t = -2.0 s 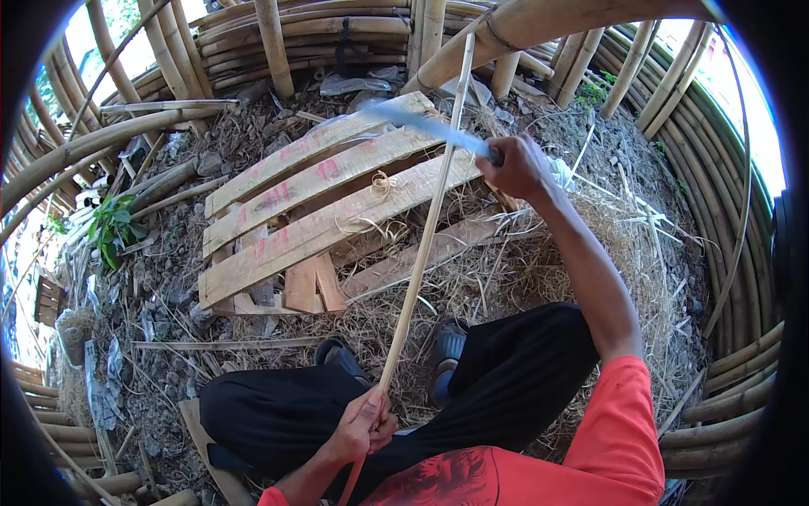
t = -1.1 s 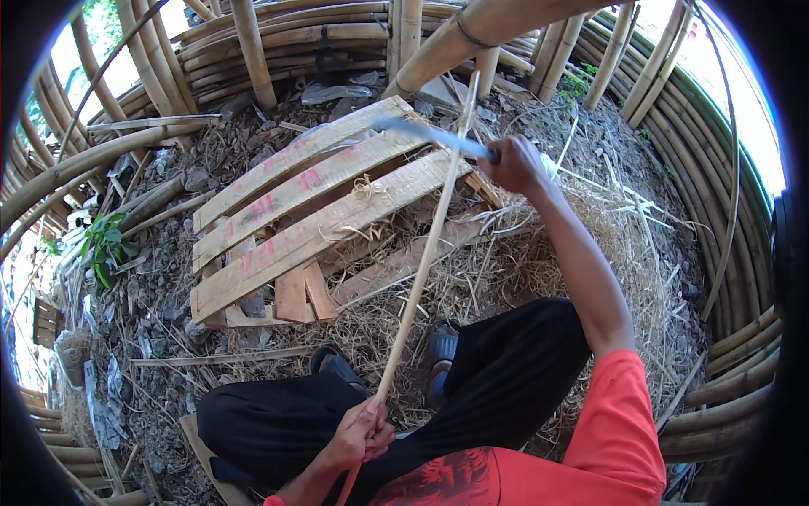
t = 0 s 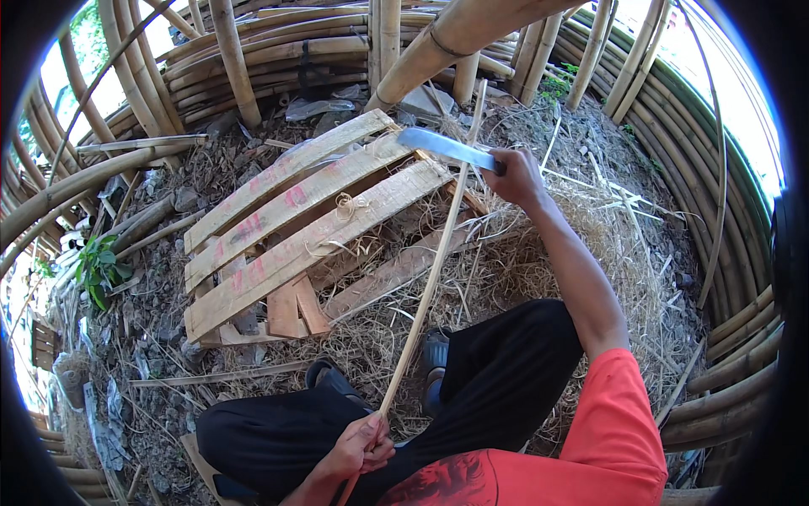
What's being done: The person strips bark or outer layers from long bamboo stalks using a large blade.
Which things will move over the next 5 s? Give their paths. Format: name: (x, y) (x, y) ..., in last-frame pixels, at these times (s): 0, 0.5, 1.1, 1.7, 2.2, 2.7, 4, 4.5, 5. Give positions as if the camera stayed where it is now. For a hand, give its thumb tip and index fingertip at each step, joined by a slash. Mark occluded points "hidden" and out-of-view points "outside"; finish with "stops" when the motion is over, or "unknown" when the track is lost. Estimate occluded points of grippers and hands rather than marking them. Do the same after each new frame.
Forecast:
large steel machete with dark handle: (463, 153) (485, 154) (323, 393) (322, 361) (322, 367) (321, 359) (355, 222) (331, 364) (340, 300)
long thin bamboo strip: (432, 278) (413, 281) (336, 316) (338, 322) (341, 315) (347, 316) (356, 315) (352, 309) (357, 317)
left hand: (373, 411)/(379, 436) (372, 398)/(378, 418) (362, 382)/(355, 363) (367, 376)/(349, 364) (372, 383)/(358, 372) (368, 380)/(354, 370) (370, 396)/(355, 389) (368, 383)/(357, 377) (367, 383)/(357, 376)
right hand: (486, 154)/(492, 161) (507, 174)/(514, 180) (380, 373)/(375, 358) (377, 327)/(373, 319) (375, 331)/(371, 323) (374, 331)/(377, 323) (403, 237)/(406, 232) (385, 340)/(385, 326) (393, 286)/(393, 283)

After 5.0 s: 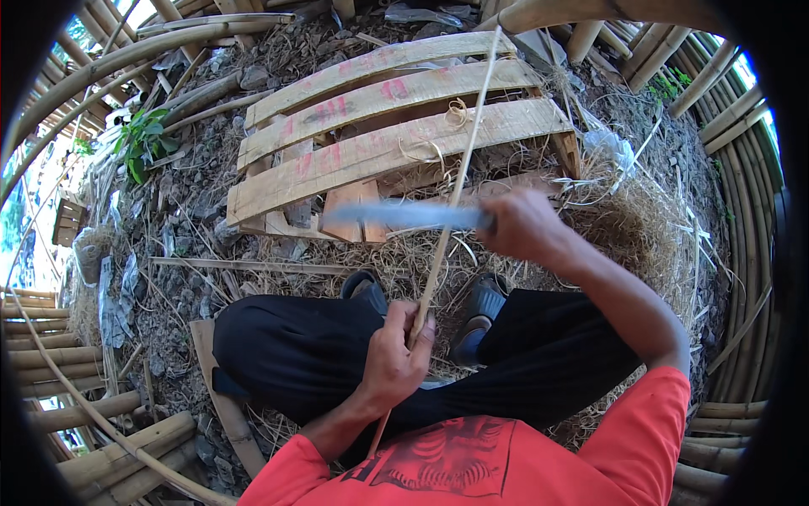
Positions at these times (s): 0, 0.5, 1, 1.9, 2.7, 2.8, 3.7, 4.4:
large steel machete with dark handle: (423, 216) (423, 159) (379, 277) (388, 272) (404, 195) (380, 277) (425, 178) (413, 225)
long thin bamboo strip: (442, 242) (431, 249) (424, 238) (419, 238) (432, 246) (416, 245) (422, 249) (426, 244)
left hand: (430, 321)/(420, 308) (433, 313)/(421, 291) (398, 305)/(416, 319) (400, 305)/(415, 326) (411, 304)/(423, 324) (393, 297)/(412, 319) (403, 310)/(415, 331) (406, 313)/(416, 335)
right hand: (488, 220)/(488, 216) (423, 245)/(432, 244) (435, 293)/(444, 274) (465, 266)/(459, 251) (470, 217)/(466, 211) (457, 267)/(456, 258) (486, 196)/(483, 189) (478, 214)/(482, 209)

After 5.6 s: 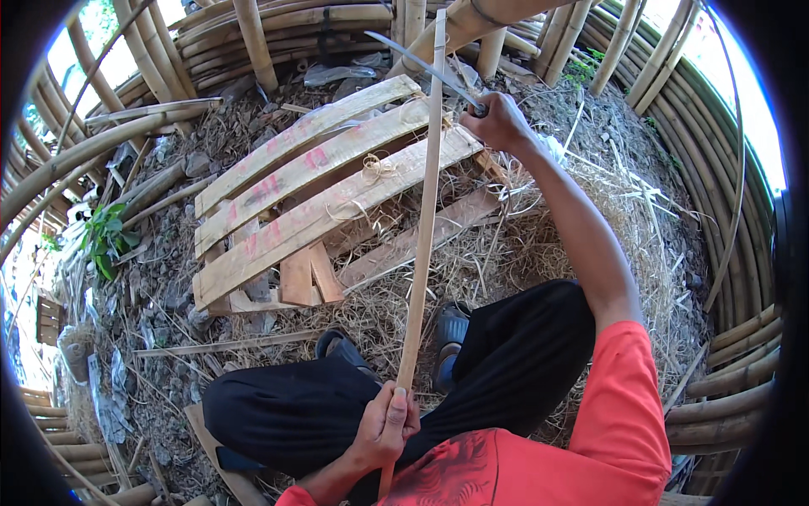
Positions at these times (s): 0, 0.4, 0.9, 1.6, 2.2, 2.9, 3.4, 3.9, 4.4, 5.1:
large steel machete with dark handle: (439, 75) (446, 55) (425, 126) (316, 316) (327, 193) (321, 206) (322, 220) (306, 243) (314, 221) (321, 219)
long thin bamboo strip: (423, 247) (415, 243) (358, 270) (338, 270) (343, 262) (350, 274) (351, 280) (349, 287) stops
left hand: (401, 390)/(410, 403) (392, 393)/(403, 406) (358, 355)/(372, 364) (323, 310)/(357, 334) (332, 305)/(353, 317) stops
right hand: (465, 113)/(479, 118) (467, 102)/(485, 112) (461, 162)/(470, 160) (383, 301)/(393, 281) (380, 208)/(388, 234) (368, 229)/(378, 250) (367, 242)/(380, 266) (361, 254)/(376, 277) (364, 243)/(375, 272) (365, 241)/(374, 273)

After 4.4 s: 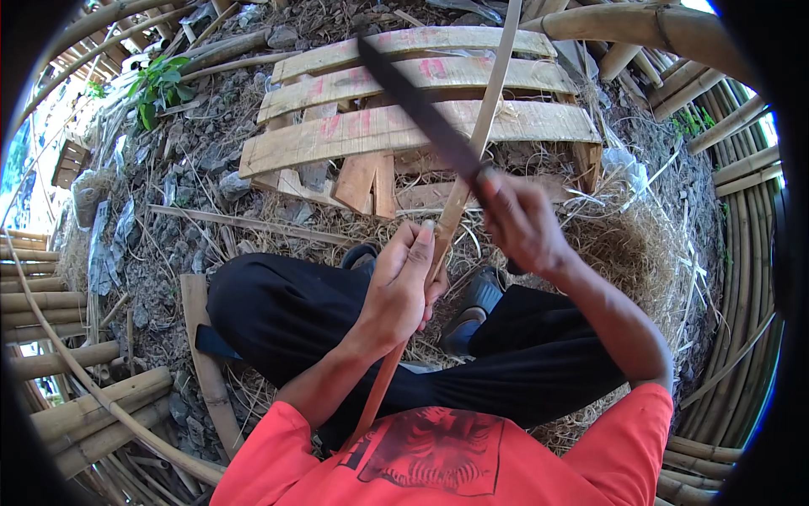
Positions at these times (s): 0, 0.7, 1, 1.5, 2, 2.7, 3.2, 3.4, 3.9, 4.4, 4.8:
large steel machete with dark handle: (437, 129) (445, 130) (417, 152) (494, 97) (400, 205) (418, 195) (414, 213) (432, 183) (499, 128) (527, 125) (537, 122)
long thin bamboo strip: (451, 214) (450, 219) (447, 222) (453, 217) (457, 203) (447, 220) (447, 233) (453, 227) (461, 224) (462, 217) (467, 218)
left hand: (426, 222)/(437, 249) (421, 223)/(434, 250) (422, 224)/(435, 252) (425, 227)/(447, 249) (450, 257)/(452, 247) (445, 261)/(443, 232) (440, 276)/(438, 245) (441, 277)/(437, 248) (434, 295)/(430, 268) (381, 355)/(383, 327) (364, 379)/(365, 355)
right hand: (487, 177)/(476, 212) (486, 176)/(474, 212) (470, 209)/(464, 240) (514, 156)/(508, 175) (482, 234)/(489, 218) (486, 208)/(493, 208) (494, 208)/(501, 210) (506, 186)/(513, 190) (555, 158)/(558, 164) (586, 145)/(586, 150) (589, 155)/(590, 159)

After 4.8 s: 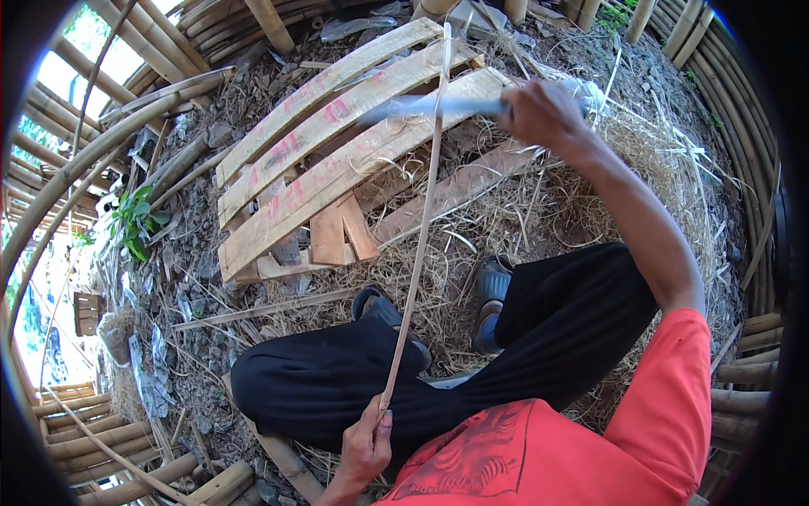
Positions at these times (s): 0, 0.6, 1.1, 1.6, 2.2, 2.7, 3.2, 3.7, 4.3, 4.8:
large steel machete with dark handle: (449, 105) (509, 45) (574, 72) (581, 68) (460, 202) (428, 284) (442, 276) (497, 122) (505, 124) (523, 111)
long thin bamboo strip: (425, 230) (447, 224) (427, 214) (501, 211) (450, 250) (460, 244) (461, 238) (472, 239) (476, 228) (480, 223)
left hand: (390, 413)/(383, 391) (391, 412)/(387, 393) (387, 406)/(389, 388) (396, 387)/(408, 376) (425, 295)/(451, 290) (451, 303)/(453, 293) (448, 313)/(456, 301) (452, 326)/(460, 311) (437, 341)/(442, 323) (415, 390)/(416, 370)
right hand: (514, 106)/(518, 109) (560, 64)/(562, 70) (617, 95)/(626, 103) (603, 80)/(614, 91) (530, 205)/(542, 195) (497, 269)/(497, 253) (507, 253)/(505, 228) (551, 145)/(556, 152) (550, 139)/(555, 138) (568, 117)/(569, 115)

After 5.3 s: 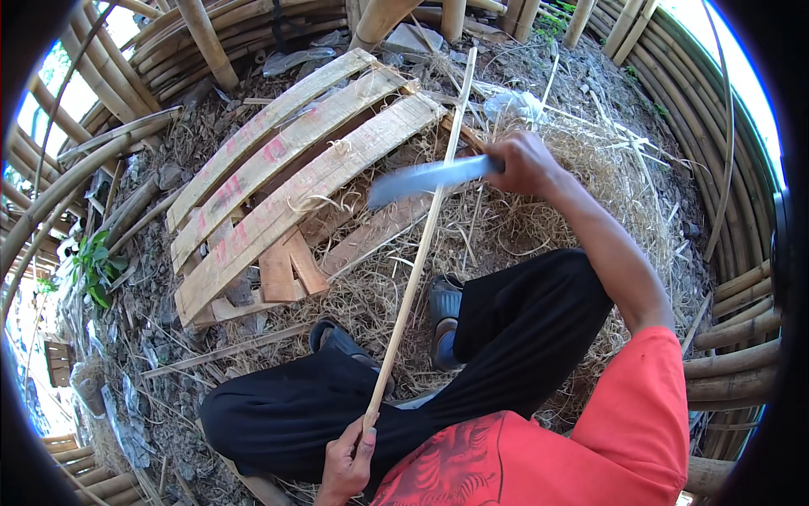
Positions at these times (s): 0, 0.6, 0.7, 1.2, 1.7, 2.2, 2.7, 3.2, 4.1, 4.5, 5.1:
large steel machete with dark handle: (445, 175) (456, 147) (476, 72) (513, 89) (531, 78) (353, 298) (364, 302) (376, 269) (363, 308) (369, 303) (377, 264)
long thin bamboo strip: (421, 256) (426, 254) (433, 259) (452, 262) (386, 281) (383, 268) (385, 268) (378, 258) (383, 269) (380, 266) (407, 276)
left hand: (373, 429)/(372, 413) (374, 429)/(377, 414) (372, 432)/(377, 416) (375, 435)/(380, 420) (356, 369)/(348, 362) (379, 329)/(372, 306) (387, 325)/(377, 299) (378, 330)/(367, 301) (379, 344)/(368, 312) (378, 345)/(368, 312) (391, 356)/(381, 326)
right hand: (492, 159)/(492, 160) (495, 136)/(499, 138) (518, 111)/(524, 117) (550, 111)/(557, 121) (543, 123)/(554, 132) (422, 284)/(422, 267) (429, 273)/(428, 258) (433, 249)/(435, 234) (427, 282)/(433, 270) (432, 270)/(430, 256) (440, 246)/(445, 239)

